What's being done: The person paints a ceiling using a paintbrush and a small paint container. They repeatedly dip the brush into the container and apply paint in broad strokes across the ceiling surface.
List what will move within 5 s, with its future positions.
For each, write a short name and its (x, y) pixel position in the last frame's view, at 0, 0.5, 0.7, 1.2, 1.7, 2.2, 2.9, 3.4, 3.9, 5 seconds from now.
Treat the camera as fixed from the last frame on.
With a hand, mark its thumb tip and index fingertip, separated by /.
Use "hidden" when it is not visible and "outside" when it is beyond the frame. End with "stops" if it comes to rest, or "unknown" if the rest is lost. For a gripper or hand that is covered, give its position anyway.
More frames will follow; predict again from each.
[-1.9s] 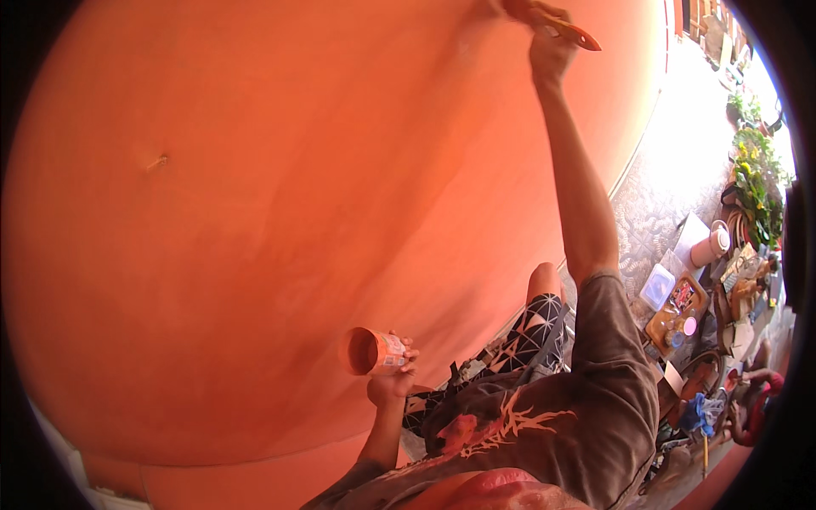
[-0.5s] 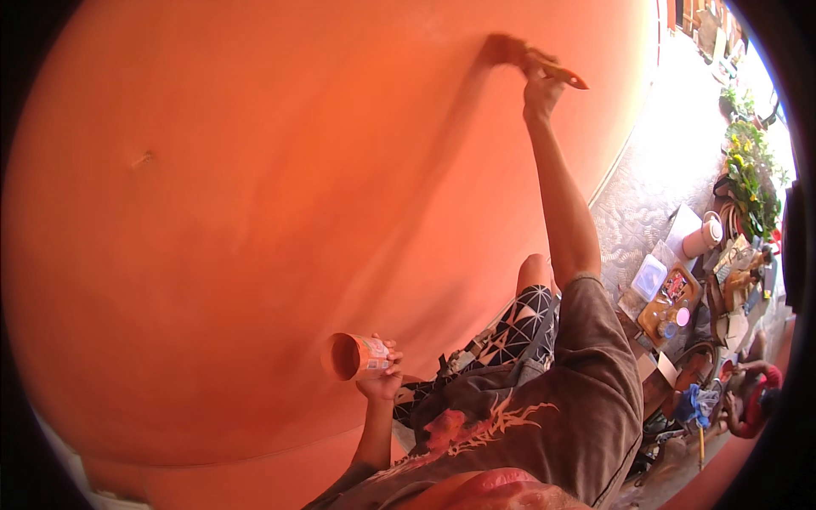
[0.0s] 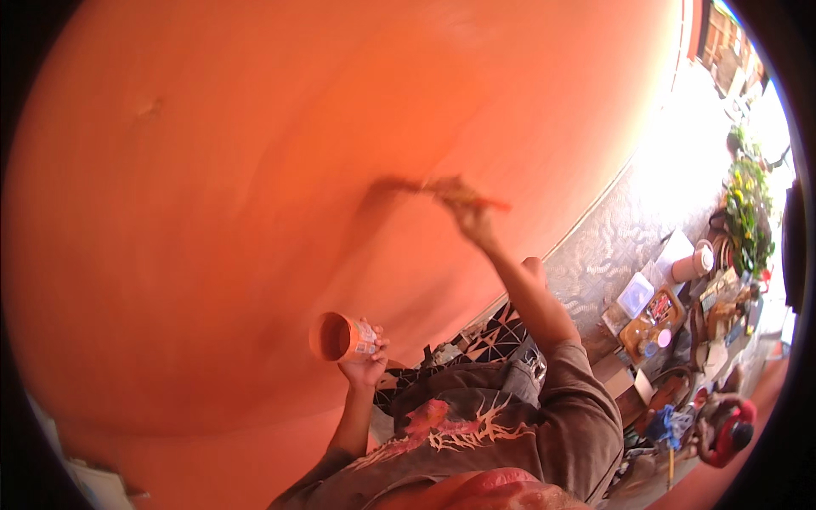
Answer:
wooden paintbrush with orange-tipped handle: (449, 194) (496, 126) (360, 278) (373, 176) (414, 108) (289, 232) (275, 283) (348, 267) (338, 297) (315, 312)
small plastic paint cup: (344, 338) (360, 339) (361, 346) (365, 349) (365, 345) (358, 340) (357, 332) (392, 298) (392, 300) (364, 316)
left hand: (342, 338)/(363, 319) (347, 345)/(371, 323) (350, 349)/(372, 327) (356, 355)/(375, 332) (358, 349)/(372, 331) (351, 343)/(368, 326) (350, 336)/(368, 319) (369, 304)/(398, 286) (363, 311)/(382, 290) (339, 329)/(352, 301)
right hand: (459, 193)/(437, 194) (485, 132)/(495, 124) (352, 266)/(343, 258) (365, 188)/(362, 174) (397, 107)/(402, 94) (284, 237)/(277, 232) (261, 298)/(255, 294) (342, 277)/(341, 265) (339, 308)/(336, 299) (316, 329)/(318, 311)

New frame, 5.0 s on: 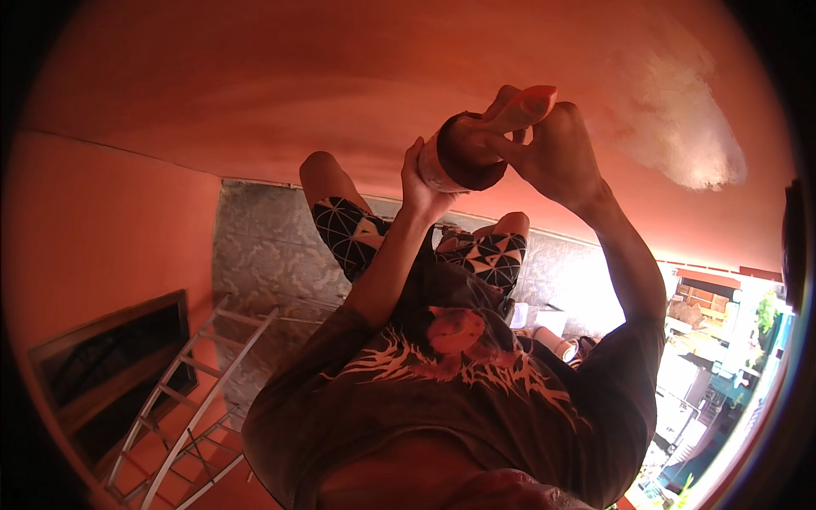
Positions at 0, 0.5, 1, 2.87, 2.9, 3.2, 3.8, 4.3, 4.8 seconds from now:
wooden paintbrush with orange-tipped handle: (500, 125) (506, 122) (528, 134) (591, 135) (587, 138) (558, 149) (636, 159) (689, 94) (732, 191)
small plastic paint cup: (459, 156) (472, 159) (473, 158) (483, 157) (485, 156) (483, 140) (495, 138) (454, 120) (462, 125)
left hand: (413, 136)/(460, 129) (430, 140)/(466, 139) (432, 139)/(468, 135) (447, 140)/(479, 141) (447, 140)/(480, 141) (449, 124)/(481, 129) (467, 125)/(504, 134) (429, 115)/(468, 121) (441, 119)/(475, 128)
right hand: (480, 141)/(492, 125) (502, 132)/(488, 103) (512, 150)/(520, 143) (607, 116)/(604, 122) (609, 123)/(603, 123) (584, 150)/(571, 144) (648, 172)/(648, 156) (680, 76)/(692, 67) (734, 181)/(739, 175)

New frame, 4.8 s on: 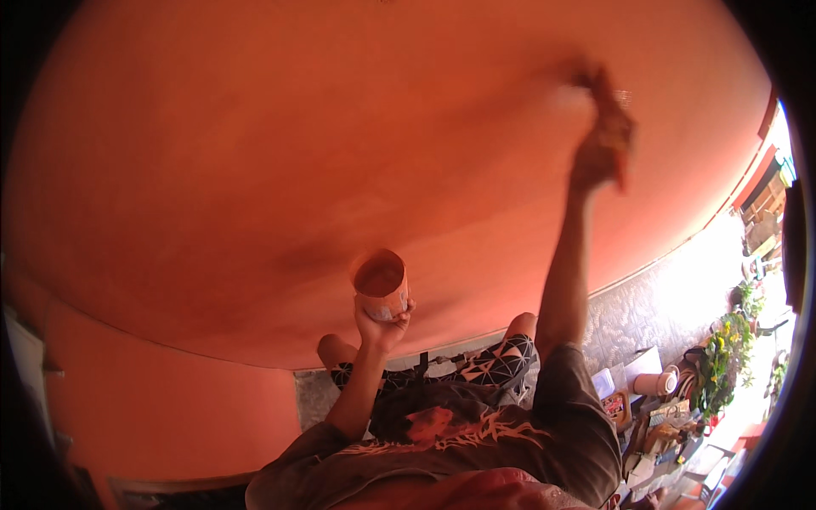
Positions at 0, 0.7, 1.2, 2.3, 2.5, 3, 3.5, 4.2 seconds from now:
wooden paintbrush with orange-tipped handle: (611, 122) (622, 119) (528, 90) (550, 103) (565, 90) (549, 131) (685, 74) (691, 51)
small plastic paint cup: (381, 283) (381, 290) (376, 290) (385, 289) (391, 287) (386, 292) (386, 291) (386, 305)
left hand: (363, 288)/(394, 279) (366, 290)/(398, 282) (363, 289)/(394, 281) (378, 285)/(409, 277) (384, 282)/(415, 276) (377, 284)/(408, 277) (379, 287)/(409, 281) (374, 300)/(405, 291)
right hand: (602, 111)/(602, 100) (602, 108)/(599, 95) (495, 91)/(501, 67) (551, 107)/(547, 86) (570, 92)/(562, 81) (541, 137)/(539, 114) (680, 62)/(674, 50) (688, 41)/(680, 26)

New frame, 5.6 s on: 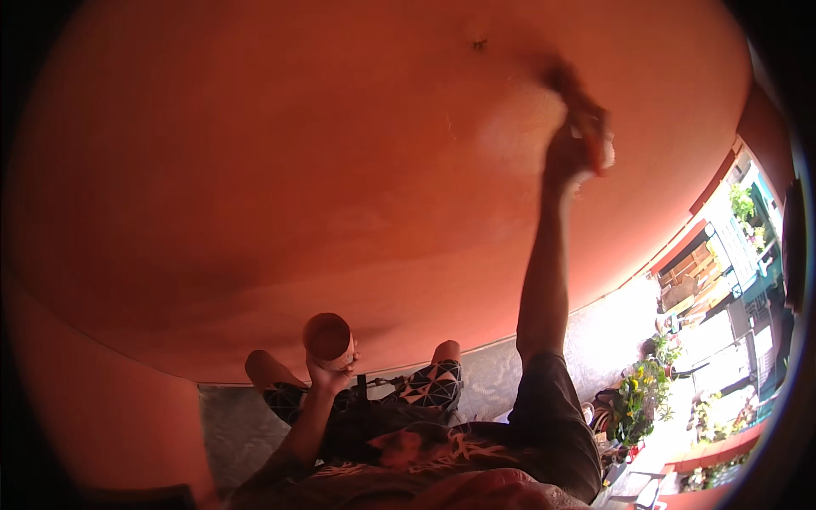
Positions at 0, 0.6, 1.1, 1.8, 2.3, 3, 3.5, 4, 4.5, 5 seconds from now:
wooden paintbrush with orange-tipped handle: (581, 112) (566, 147) (375, 177) (384, 140) (273, 202) (342, 150) (385, 99) (326, 199) (291, 274) (373, 317)
small plastic paint cup: (329, 340) (329, 337) (321, 339) (318, 341) (317, 341) (316, 340) (315, 341) (308, 337) (301, 333) (355, 339)
left hand: (314, 339)/(341, 331) (312, 333)/(340, 325) (308, 337)/(336, 328) (304, 340)/(329, 331) (307, 341)/(330, 331) (306, 342)/(328, 330) (308, 342)/(329, 328) (296, 344)/(323, 336) (287, 346)/(312, 335) (327, 332)/(358, 328)
right hand: (563, 104)/(570, 101) (548, 122)/(550, 116) (366, 191)/(366, 177) (358, 154)/(360, 133) (296, 178)/(288, 163) (325, 156)/(314, 140) (386, 90)/(397, 83) (135, 187)/(130, 173) (260, 303)/(264, 286) (360, 327)/(363, 315)

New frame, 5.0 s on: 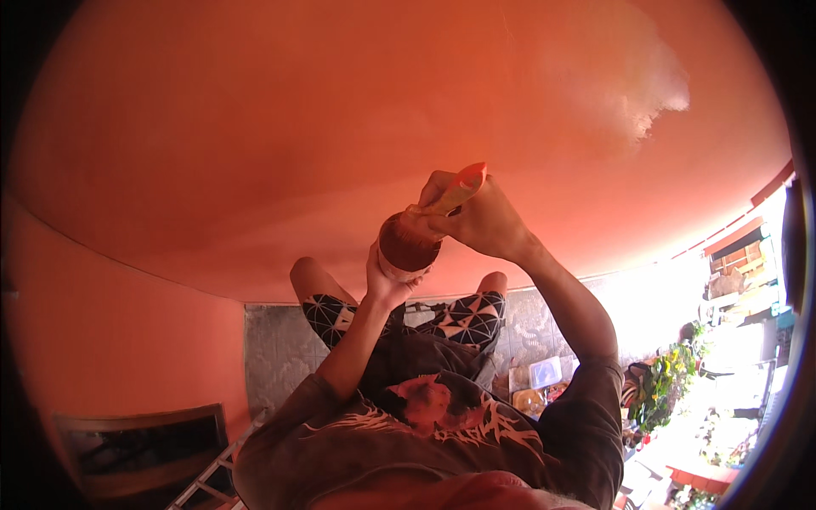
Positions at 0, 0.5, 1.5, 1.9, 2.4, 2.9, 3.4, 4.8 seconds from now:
wooden paintbrush with orange-tipped handle: (436, 208) (469, 215) (426, 201) (410, 227) (415, 223) (425, 202) (426, 223) (436, 208)
small plastic paint cup: (407, 246) (436, 250) (417, 235) (409, 229) (410, 221) (415, 229) (425, 240) (430, 232)
left hand: (375, 235)/(412, 233) (400, 234)/(434, 237) (380, 227)/(417, 219) (373, 224)/(407, 214) (373, 221)/(404, 211) (371, 220)/(407, 215) (387, 221)/(419, 220) (393, 215)/(428, 213)
right hand: (418, 218)/(424, 205) (464, 225)/(461, 214) (418, 216)/(418, 202) (417, 232)/(397, 222) (421, 232)/(398, 209) (419, 214)/(402, 214) (449, 237)/(424, 219) (451, 217)/(440, 215)

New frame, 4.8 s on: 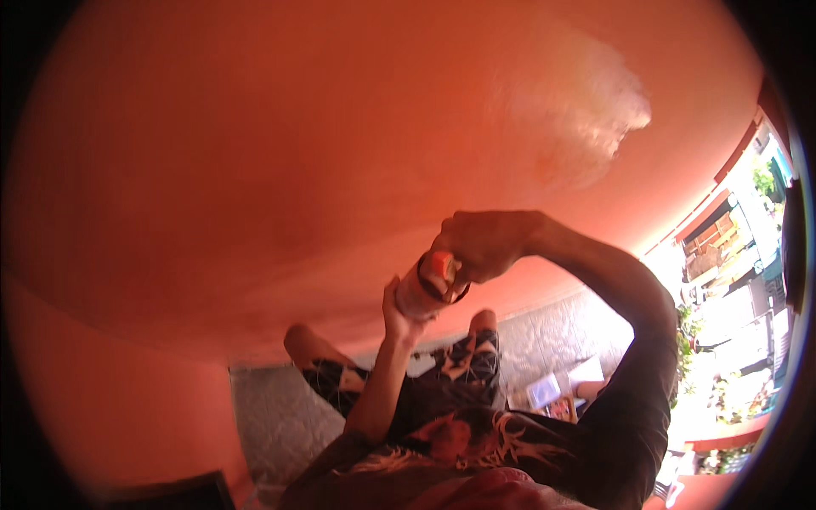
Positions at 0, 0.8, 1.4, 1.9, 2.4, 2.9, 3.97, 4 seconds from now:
wooden paintbrush with orange-tipped handle: (442, 270) (594, 49) hidden hidden (402, 7) (461, 55) outside hidden
small plastic paint cup: (427, 286) (406, 251) (403, 255) (425, 272) (422, 269) (429, 271) (426, 279) (426, 278)
left hand: (390, 275)/(421, 267) (376, 252)/(414, 241) (372, 255)/(411, 245) (390, 266)/(427, 260) (389, 265)/(428, 259) (393, 268)/(428, 263) stops
right hand: (458, 277)/(447, 277) (598, 48)/(597, 29) unknown

